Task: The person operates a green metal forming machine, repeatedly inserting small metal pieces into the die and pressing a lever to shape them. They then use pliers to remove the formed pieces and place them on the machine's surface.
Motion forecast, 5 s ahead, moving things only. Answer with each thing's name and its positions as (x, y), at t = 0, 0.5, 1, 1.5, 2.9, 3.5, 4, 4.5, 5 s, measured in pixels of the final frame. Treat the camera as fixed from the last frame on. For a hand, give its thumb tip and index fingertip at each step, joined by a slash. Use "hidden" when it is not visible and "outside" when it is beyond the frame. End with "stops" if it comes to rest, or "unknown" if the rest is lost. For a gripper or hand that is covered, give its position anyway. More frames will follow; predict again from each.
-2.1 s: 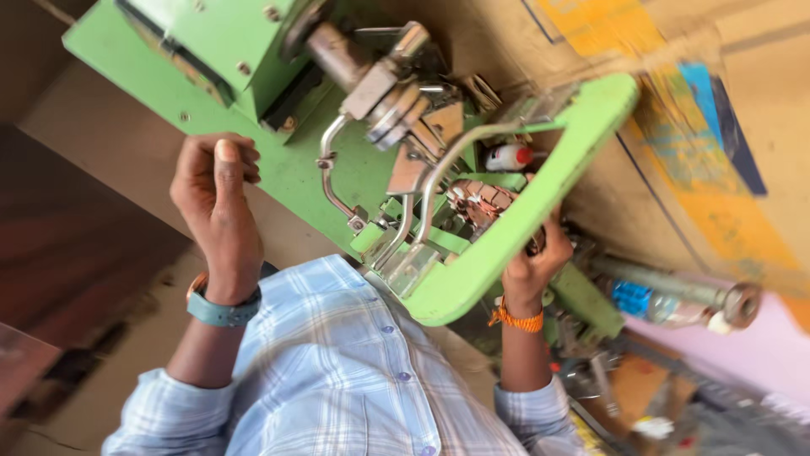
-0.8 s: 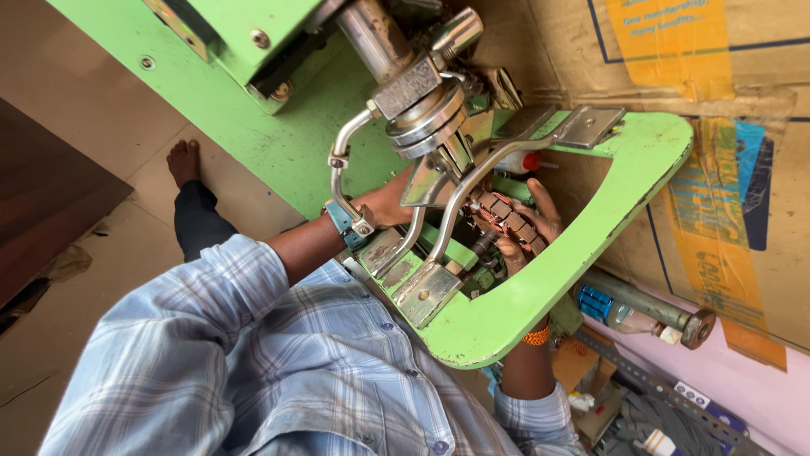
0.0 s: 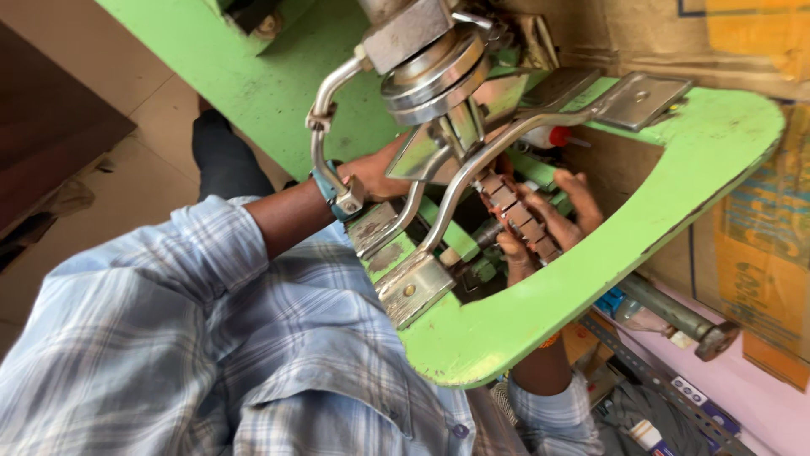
copper-wound slotted stator: (519, 218) (525, 186) (520, 167) (523, 154) (513, 183) (514, 171) (505, 166) (501, 146) (504, 142)
chrome winding flyer with bent tube arm: (339, 76) (339, 76) (339, 76) (339, 76) (385, 45) (383, 31) (378, 14) (374, 6) outside
left hand: (445, 179)/(455, 125) (462, 141)/(461, 83) (439, 97)/(445, 52) (429, 56)/(434, 3) (349, 212)/(390, 189) (371, 178)/(399, 166) (377, 153)/(408, 120) outside (293, 126)/(296, 113)
right hand: (507, 237)/(537, 199) (517, 207)/(554, 168) (515, 188)/(548, 155) (527, 169)/(555, 130) (536, 339)/(535, 332) (555, 155)/(530, 126) (517, 141)/(524, 121) (529, 130)/(534, 107) (522, 125)/(521, 107)

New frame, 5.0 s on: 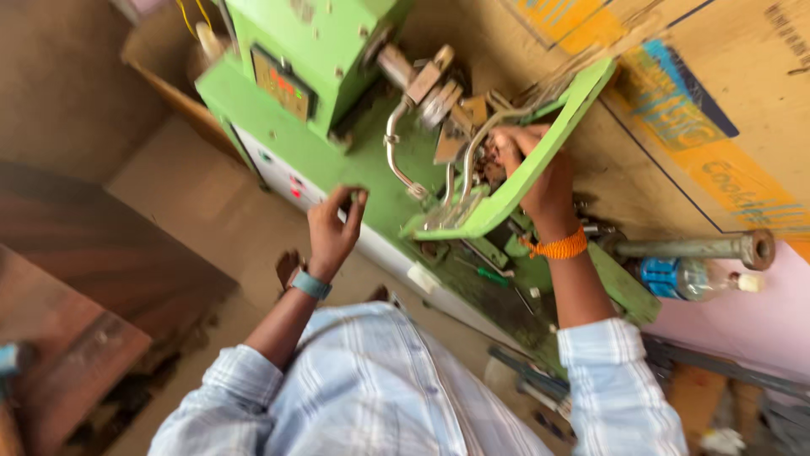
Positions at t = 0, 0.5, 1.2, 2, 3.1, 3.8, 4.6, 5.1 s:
chrome winding flyer with bent tube arm: (397, 114) (401, 116) (397, 119) (401, 96) stops
left hand: (368, 196)/(368, 190) (422, 218)/(429, 204) (413, 198)/(436, 178) (320, 205)/(305, 198) (229, 275)/(236, 267) (222, 330)/(180, 320) (161, 348)/(68, 357) (160, 355)/(58, 350)
right hand: (501, 138)/(498, 134) (495, 146)/(500, 130) (504, 144)/(505, 132) (578, 159)/(564, 141) (535, 148)/(536, 121) (526, 141)/(531, 116) (502, 188)/(517, 157) (500, 204)/(509, 165)

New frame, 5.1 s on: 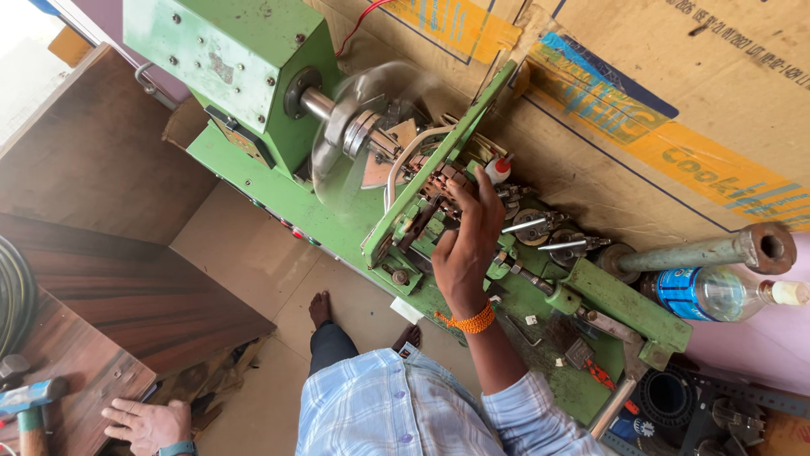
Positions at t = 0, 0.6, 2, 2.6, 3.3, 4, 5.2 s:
left hand: (173, 392)/(87, 386) (176, 382)/(86, 384) (154, 371)/(85, 377) stops
right hand: (460, 226)/(454, 184) (488, 185)/(473, 167) (486, 154)/(468, 156) (493, 164)/(479, 161) (492, 153)/(492, 137) (491, 157)/(474, 156) (498, 154)/(483, 158)

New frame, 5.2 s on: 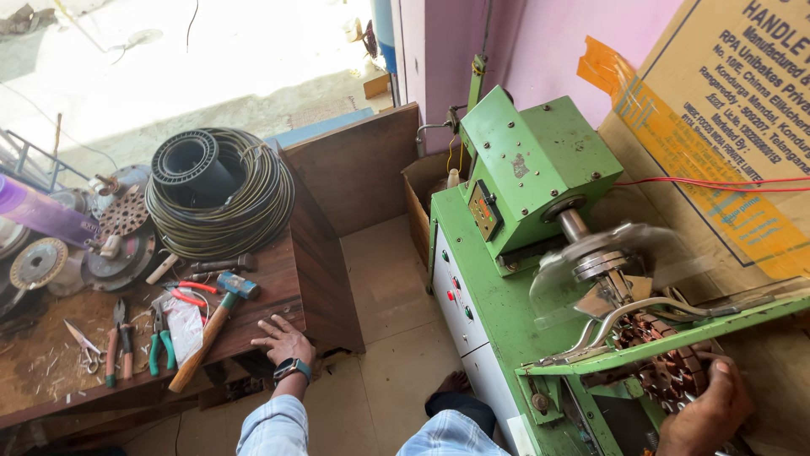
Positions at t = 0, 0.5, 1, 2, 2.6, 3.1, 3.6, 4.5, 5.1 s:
chrome winding flyer with bent tube arm: (570, 256) (570, 256) (570, 256) (570, 256) (570, 256) (570, 256) (570, 256) (551, 281) (551, 270)
left hand: (297, 334)/(267, 306) (298, 330)/(265, 302) (307, 339)/(265, 302) (403, 344)/(404, 341) (405, 362)/(407, 359) (378, 280)/(383, 277) (428, 213)/(434, 208) (524, 390)/(558, 365) (519, 394)/(562, 365)
right hand: (719, 369)/(696, 361) (705, 363)/(697, 351) (717, 379)/(702, 364) (758, 421)/(767, 393) (763, 422)/(735, 396) outside outside outside outside

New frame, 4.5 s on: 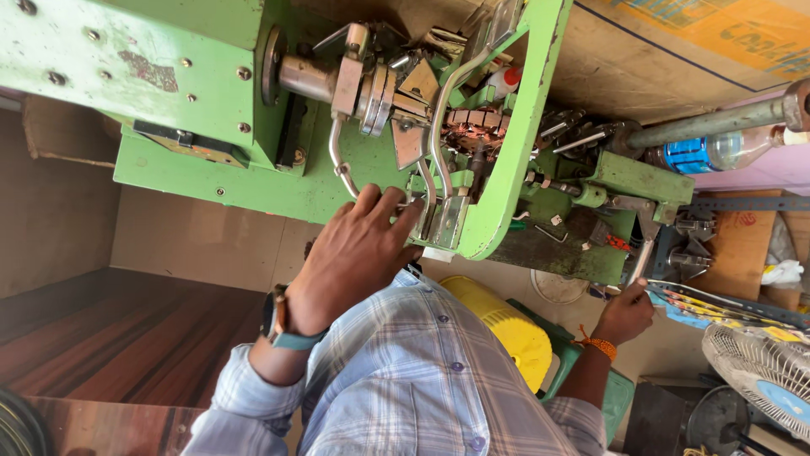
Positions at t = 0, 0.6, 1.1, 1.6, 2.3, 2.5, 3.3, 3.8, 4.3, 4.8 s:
copper-wound slotted stator: (477, 128) (477, 128) (477, 128) (509, 133) (518, 132) (519, 130) (512, 138) (523, 144) (532, 140) (531, 125)
steel lever handle: (640, 265) (682, 248) (695, 251) (695, 251) (695, 251) (695, 251) (695, 251) (695, 251) hidden hidden
left hand: (416, 250)/(416, 203) (417, 259)/(418, 201) (413, 240)/(423, 199) (416, 240)/(433, 189) (473, 169)/(472, 132) (479, 151)/(476, 120) (476, 151)/(453, 105) (474, 159)/(472, 121) (479, 163)/(491, 134) (455, 179)/(467, 168)
right hand: (646, 272)/(630, 284) (757, 263)/(735, 263) (631, 156)/(646, 124) (517, 134)/(513, 107) (531, 159)/(525, 139) (530, 158)/(526, 137) (520, 149)/(521, 123) (531, 158)/(534, 128) (542, 156)/(556, 120) (536, 136)/(524, 104)

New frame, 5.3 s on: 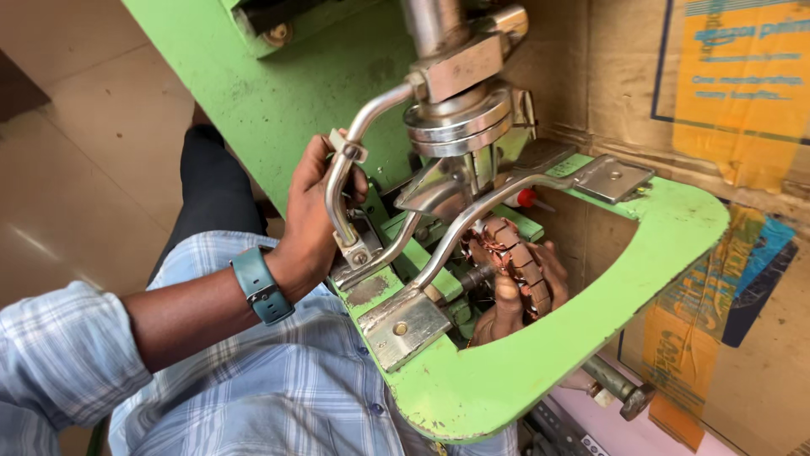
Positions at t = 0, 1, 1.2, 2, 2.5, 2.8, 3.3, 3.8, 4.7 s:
copper-wound slotted stator: (514, 263) (514, 265) (506, 269) (511, 266) (501, 242) (489, 246) stops
steel lever handle: hidden hidden hidden hidden hidden hidden (443, 406) (423, 392) (442, 426)
left hand: (345, 152)/(355, 155) (457, 219)/(460, 214) (431, 227)/(444, 203) (441, 224)/(452, 212) (435, 190)/(439, 190) (423, 167)/(435, 149) (422, 178)/(431, 170) (416, 172)/(421, 168) (271, 152)/(289, 149)
right hand: (510, 271)/(535, 236) (508, 267)/(548, 238) (491, 267)/(532, 240) (498, 270)/(530, 246) (494, 248)/(506, 222) (515, 277)/(563, 242) (457, 422)/(431, 402) (424, 415)/(402, 398) (474, 345)/(472, 334)

